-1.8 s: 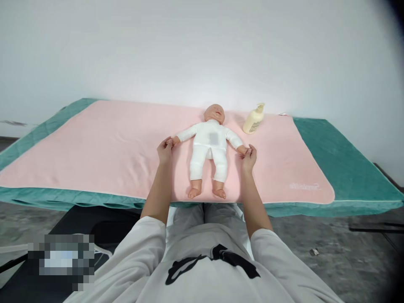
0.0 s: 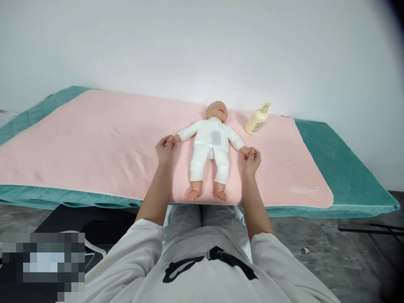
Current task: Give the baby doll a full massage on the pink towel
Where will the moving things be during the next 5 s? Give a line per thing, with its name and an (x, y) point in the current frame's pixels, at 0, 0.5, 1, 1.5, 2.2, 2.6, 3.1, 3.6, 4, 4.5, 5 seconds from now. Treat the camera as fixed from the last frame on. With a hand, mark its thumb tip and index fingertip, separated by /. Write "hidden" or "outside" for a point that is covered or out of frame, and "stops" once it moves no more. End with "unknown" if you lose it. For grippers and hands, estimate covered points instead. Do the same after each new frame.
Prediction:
right hand: (253, 148)/(250, 149) (248, 149)/(250, 147) (252, 148)/(249, 150) (250, 150)/(250, 146) (249, 148)/(246, 149) (250, 150)/(248, 147) (244, 151)/(246, 146) (246, 148)/(245, 150) (250, 148)/(246, 150) (245, 151)/(246, 147) (243, 150)/(245, 149)

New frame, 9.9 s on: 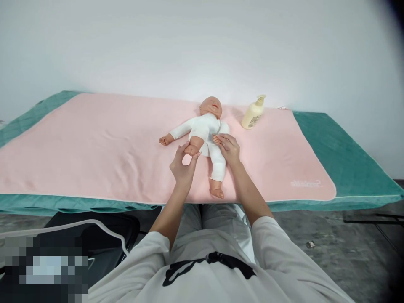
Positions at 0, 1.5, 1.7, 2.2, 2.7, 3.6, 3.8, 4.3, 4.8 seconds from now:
left hand: (198, 152)/(188, 143) (188, 194)/(176, 183) (188, 195)/(178, 185) (188, 193)/(180, 182) (193, 175)/(186, 165) (202, 150)/(196, 140) (202, 152)/(195, 141) (197, 179)/(188, 167) (190, 194)/(183, 184)
right hand: (219, 142)/(216, 137) (248, 143)/(255, 138) (247, 144)/(254, 140) (246, 140)/(253, 133) (229, 144)/(227, 137) (217, 146)/(211, 143) (218, 146)/(213, 143) (231, 143)/(230, 135) (243, 144)/(250, 135)

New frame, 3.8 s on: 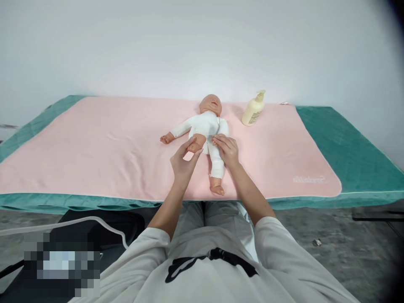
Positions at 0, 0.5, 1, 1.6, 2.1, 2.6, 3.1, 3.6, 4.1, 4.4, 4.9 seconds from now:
left hand: (202, 150)/(194, 139) (197, 176)/(188, 165) (191, 191)/(184, 181) (190, 191)/(183, 181) (193, 187)/(182, 176) (194, 169)/(182, 158) (204, 156)/(194, 144) (201, 162)/(190, 151) (198, 173)/(187, 161) (197, 184)/(187, 173) (193, 193)/(183, 183)
right hand: (218, 143)/(213, 140) (231, 140)/(230, 132) (244, 141)/(250, 132) (243, 143)/(251, 136) (241, 138)/(247, 134) (225, 141)/(226, 133) (218, 142)/(216, 137) (223, 141)/(223, 134) (236, 141)/(244, 134) (237, 145)/(246, 138) (236, 150)/(245, 142)

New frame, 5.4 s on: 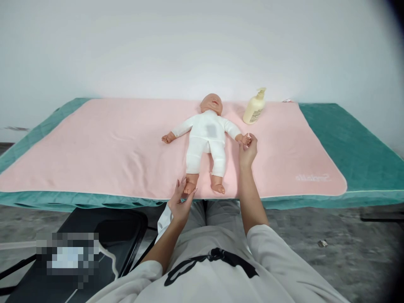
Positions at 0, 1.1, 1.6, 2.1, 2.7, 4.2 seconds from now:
left hand: (194, 190)/(184, 180) (199, 161)/(190, 149) (204, 149)/(196, 136) (202, 155)/(193, 142) (196, 177)/(184, 163) (190, 185)/(183, 176)
right hand: (241, 141)/(249, 133) (221, 139)/(221, 132) (218, 140)/(216, 134) (227, 137)/(229, 130) (238, 136)/(246, 127) (235, 139)/(239, 131)

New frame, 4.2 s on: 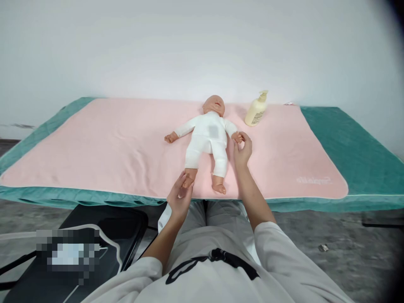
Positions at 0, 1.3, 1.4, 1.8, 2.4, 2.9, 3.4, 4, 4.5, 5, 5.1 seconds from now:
left hand: (191, 184)/(185, 175) (204, 152)/(196, 140) (203, 153)/(196, 141) (202, 169)/(192, 157) (198, 188)/(191, 177) (196, 191)/(191, 181) (197, 190)/(189, 180) (198, 177)/(191, 166) (200, 156)/(192, 144) (200, 162)/(192, 149) (200, 168)/(192, 155)
right hand: (237, 140)/(240, 133) (221, 141)/(217, 137) (222, 140)/(220, 135) (237, 137)/(243, 129) (240, 142)/(249, 135) (238, 144)/(246, 139) (240, 140)/(249, 132) (223, 140)/(221, 135) (218, 141)/(214, 137) (226, 140)/(224, 133) (231, 140)/(233, 132)

